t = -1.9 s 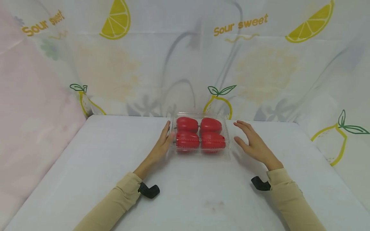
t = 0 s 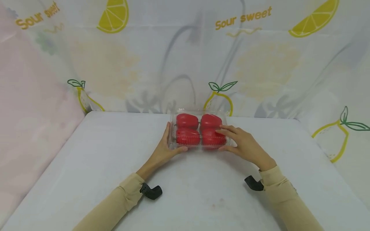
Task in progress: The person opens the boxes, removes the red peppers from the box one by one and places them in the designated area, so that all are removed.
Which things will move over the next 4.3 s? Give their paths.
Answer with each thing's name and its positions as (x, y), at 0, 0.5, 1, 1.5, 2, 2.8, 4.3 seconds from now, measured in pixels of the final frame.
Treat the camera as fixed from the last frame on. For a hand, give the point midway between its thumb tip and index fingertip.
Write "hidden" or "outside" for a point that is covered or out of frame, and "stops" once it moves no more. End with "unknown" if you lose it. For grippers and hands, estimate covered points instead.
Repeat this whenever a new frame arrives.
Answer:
right hand: (216, 142) (218, 141) (217, 142) (218, 142) (218, 140) (220, 141) (222, 137)

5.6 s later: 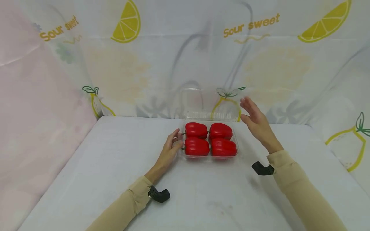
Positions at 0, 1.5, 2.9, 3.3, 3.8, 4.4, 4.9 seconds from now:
right hand: (240, 106) (231, 126) (217, 148) (217, 148) (217, 148) (219, 145) (220, 144)

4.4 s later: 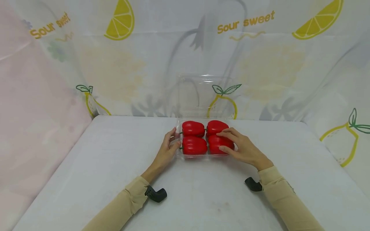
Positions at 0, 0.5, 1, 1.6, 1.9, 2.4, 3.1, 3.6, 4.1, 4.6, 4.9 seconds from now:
red bell pepper: (221, 145) (222, 143) (222, 143) (224, 141) (225, 140) (227, 135) (232, 129) (237, 126) (241, 124) (245, 124) (247, 125)
right hand: (216, 143) (216, 142) (216, 141) (219, 138) (220, 137) (225, 133) (230, 128) (235, 123) (240, 120) (246, 118) (248, 119)

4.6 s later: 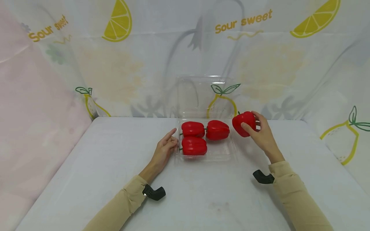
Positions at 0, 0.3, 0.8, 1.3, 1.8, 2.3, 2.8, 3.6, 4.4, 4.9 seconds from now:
right hand: (245, 118) (247, 118) (247, 117) (245, 118) (243, 119) (244, 119) (245, 119) (240, 114) (219, 126) (211, 132)

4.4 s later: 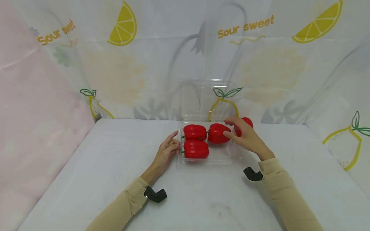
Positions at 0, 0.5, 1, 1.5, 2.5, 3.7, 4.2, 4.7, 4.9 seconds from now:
red bell pepper: (219, 133) (219, 133) (219, 134) (219, 134) (220, 133) (220, 132) (223, 128) (223, 125) (225, 123)
right hand: (221, 128) (212, 135) (210, 136) (210, 135) (211, 135) (211, 137) (214, 130) (219, 124) (222, 121)

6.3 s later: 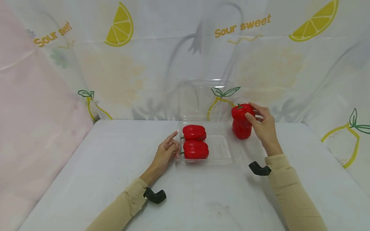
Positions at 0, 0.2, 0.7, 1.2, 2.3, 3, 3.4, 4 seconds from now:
red bell pepper: (243, 115) (245, 114) (252, 115) (259, 117) (263, 123) (259, 126) stops
right hand: (246, 108) (249, 107) (256, 107) (264, 108) (268, 114) (264, 121) (264, 123) (271, 126)

